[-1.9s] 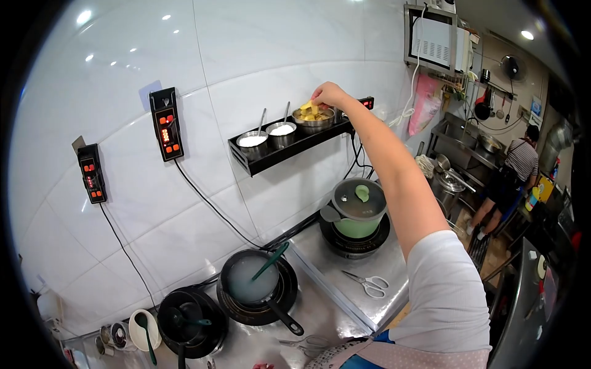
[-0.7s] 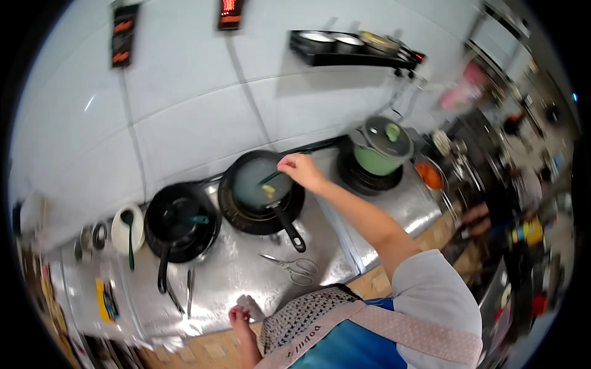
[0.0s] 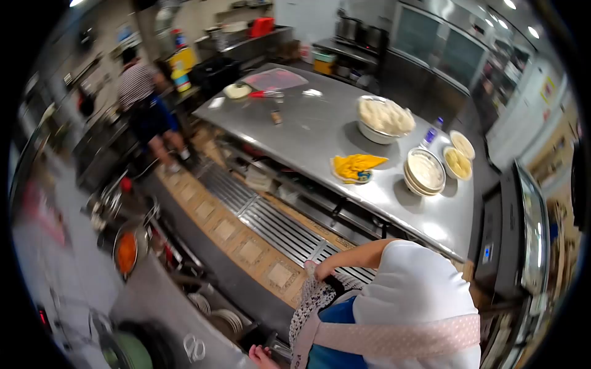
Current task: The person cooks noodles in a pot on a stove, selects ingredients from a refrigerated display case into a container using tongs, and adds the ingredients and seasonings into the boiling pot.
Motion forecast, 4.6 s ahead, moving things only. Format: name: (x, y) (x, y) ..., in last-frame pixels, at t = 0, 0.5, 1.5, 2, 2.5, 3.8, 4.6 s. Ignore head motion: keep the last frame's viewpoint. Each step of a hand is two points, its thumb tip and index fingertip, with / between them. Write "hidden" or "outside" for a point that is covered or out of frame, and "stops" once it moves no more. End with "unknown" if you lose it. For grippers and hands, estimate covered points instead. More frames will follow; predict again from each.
large metal basin of noodles: (383, 121) (385, 108) (359, 116) (359, 126) (354, 131) stops
bundle of dried noodles: hidden hidden (357, 102) (357, 102) (358, 110) (356, 112) (332, 103)
left hand: (260, 348)/(259, 345) (269, 208)/(267, 207) (344, 138)/(351, 120) (353, 123)/(355, 119) (351, 111)/(351, 107) (345, 100)/(352, 110) (332, 97)/(337, 101)
right hand: (316, 280)/(317, 278) (375, 137)/(382, 128) (370, 144)/(379, 129) (366, 123)/(372, 125) (365, 112)/(367, 110) (372, 110)/(372, 113) (343, 92)/(342, 92)

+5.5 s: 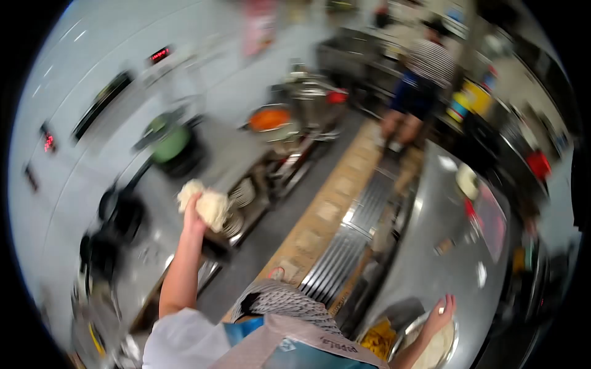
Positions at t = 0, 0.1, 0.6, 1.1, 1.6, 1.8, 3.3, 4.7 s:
bundle of dried noodles: (204, 205) (160, 202) (94, 201) (105, 206) (105, 206) (105, 206) (105, 206) hidden
dark green ladle: hidden (115, 190) (115, 190) (115, 190) (101, 191) (97, 191) (112, 197) hidden
left hand: (197, 192)/(204, 190) (152, 193)/(157, 190) (92, 193)/(91, 194) (88, 198)/(91, 199) (97, 240)/(97, 239) (87, 219)/(89, 219) (173, 359)/(173, 354) outside
right hand: (444, 301)/(449, 296) (431, 285)/(436, 279) (231, 189)/(235, 184) (127, 182)/(131, 181) (89, 183)/(94, 182) (82, 185)/(86, 182) (132, 210)/(129, 199) outside

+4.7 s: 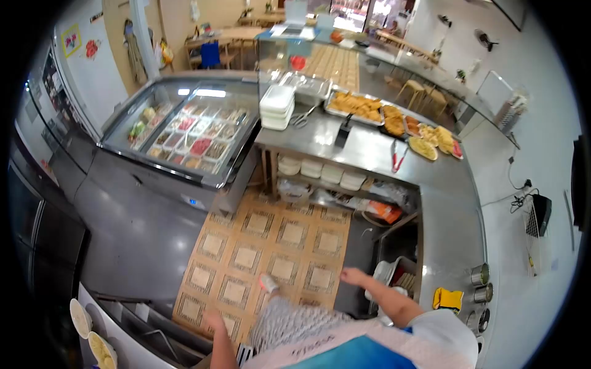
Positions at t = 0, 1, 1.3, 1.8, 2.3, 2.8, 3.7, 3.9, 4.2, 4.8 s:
sliding glass lid of display case: (205, 134) (210, 114) (198, 118) (153, 125) (161, 116) stops
white rectangular tray: (277, 97) (277, 97) (276, 100) (254, 107) (189, 148) (183, 150) (186, 149) (187, 148) (197, 150) (186, 149)
handful of clams: hidden hidden hidden hidden hidden hidden (214, 155) (216, 154) (201, 142) (185, 142)
left hand: (211, 309)/(203, 310) (205, 153)/(191, 153) (186, 147)/(173, 146) (148, 139)/(139, 138) (178, 150)/(181, 153) (171, 154)/(175, 152) (177, 151)/(179, 152) (178, 151)/(180, 151) (187, 154)/(190, 154) (177, 152)/(179, 152)
right hand: (339, 277)/(341, 276) (284, 102)/(286, 108) (282, 104)/(288, 105) (253, 117)/(258, 119) (197, 153)/(199, 154) (211, 156)/(218, 152) (210, 157)/(216, 155) (210, 154)/(215, 154) (198, 141)/(203, 141) (208, 153)/(213, 150)

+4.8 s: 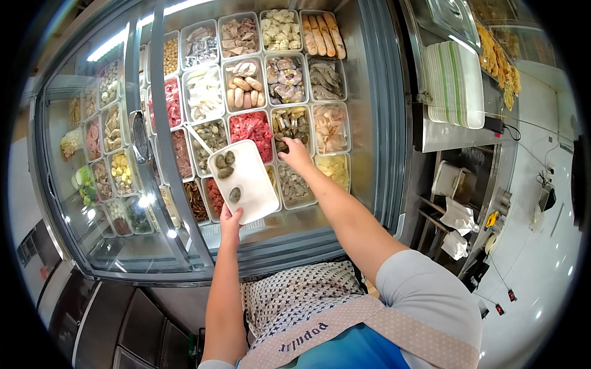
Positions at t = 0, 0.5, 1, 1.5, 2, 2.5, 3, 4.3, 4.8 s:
white rectangular tray: (244, 182) (246, 182) (248, 187) (252, 186) (254, 186) (256, 185) (257, 181) (260, 186) (258, 214)
handful of clams: (224, 164) (231, 162) (236, 164) (239, 164) (253, 157) (253, 155) (254, 151) (257, 155) (254, 184)
grey clam: (282, 146) (287, 155) (260, 178) (264, 177) (266, 173) (268, 171) (268, 168) (271, 172) (271, 198)
left hand: (241, 208)/(235, 195) (245, 207)/(238, 195) (247, 214)/(240, 202) (251, 213)/(243, 201) (254, 213)/(245, 202) (255, 213)/(246, 201) (257, 209)/(247, 198) (258, 214)/(249, 202) (259, 244)/(250, 231)
right hand: (283, 152)/(286, 139) (278, 157)/(284, 154) (295, 147)/(297, 138) (299, 149)/(302, 142) (289, 148)/(291, 133) (289, 136)/(299, 118) (290, 150)/(300, 129) (299, 146)/(300, 144) (304, 163)/(304, 148)

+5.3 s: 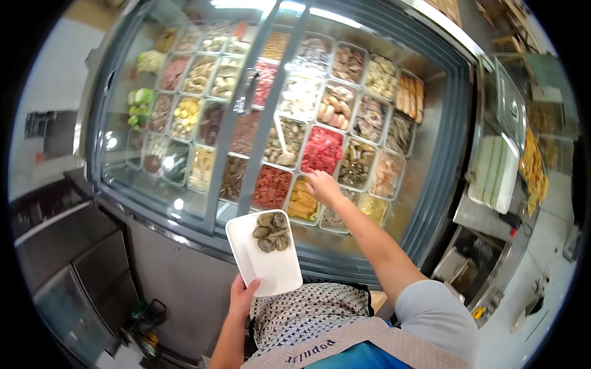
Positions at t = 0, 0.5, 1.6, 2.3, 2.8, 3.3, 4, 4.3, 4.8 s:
white rectangular tray: (264, 253) (249, 260) (414, 345) (447, 354) (453, 353) (441, 355) (339, 339) (290, 321) (215, 279)
handful of clams: (268, 224) (246, 231) (429, 344) (452, 356) (462, 348) (454, 346) (343, 330) (279, 309) (199, 263)
grey clam: (282, 243) hidden hidden (445, 357) (455, 353) (448, 351) (349, 334) (293, 313) (213, 267)
metal tongs: hidden hidden hidden (436, 354) (436, 354) (441, 353) (396, 297) (364, 277) (269, 195)
left hand: (258, 280)/(253, 267) (247, 294)/(237, 276) (401, 350)/(409, 341) (445, 356)/(450, 349) (445, 359)/(451, 351) (429, 366)/(433, 357) (330, 350)/(329, 342) (292, 335)/(288, 327) (218, 296)/(217, 289)
right hand: (309, 185)/(311, 180) (328, 225)/(334, 222) (333, 345)/(328, 343) (366, 352)/(361, 351) (439, 362)/outside (439, 358)/(437, 365) (394, 323)/(400, 314) (365, 306)/(373, 297) (262, 224)/(276, 217)

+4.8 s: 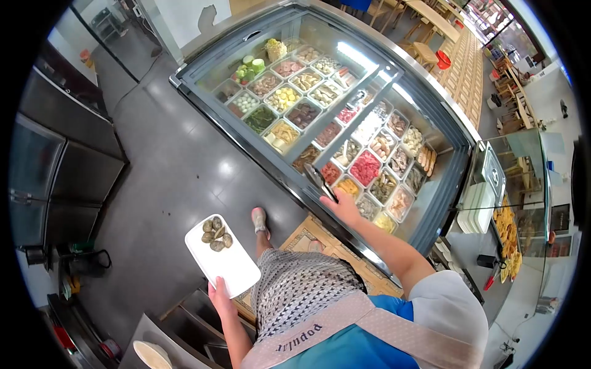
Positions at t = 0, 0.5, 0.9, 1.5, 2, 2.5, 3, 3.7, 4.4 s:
white rectangular tray: (223, 256) (237, 168) (364, 265) outside outside outside outside stops
handful of clams: (211, 229) (255, 150) (387, 261) outside outside outside outside outside hidden
grey clam: (227, 240) (254, 168) (374, 279) outside outside hidden hidden hidden hidden
metal tongs: (321, 184) (285, 183) (372, 276) outside outside outside stops
left hand: (220, 277)/(218, 270) (216, 174)/(219, 176) (349, 255)/(351, 253) outside outside outside outside outside outside
right hand: (323, 199)/(333, 198) (274, 194)/(299, 185) (369, 300)/(387, 305) outside outside outside stops

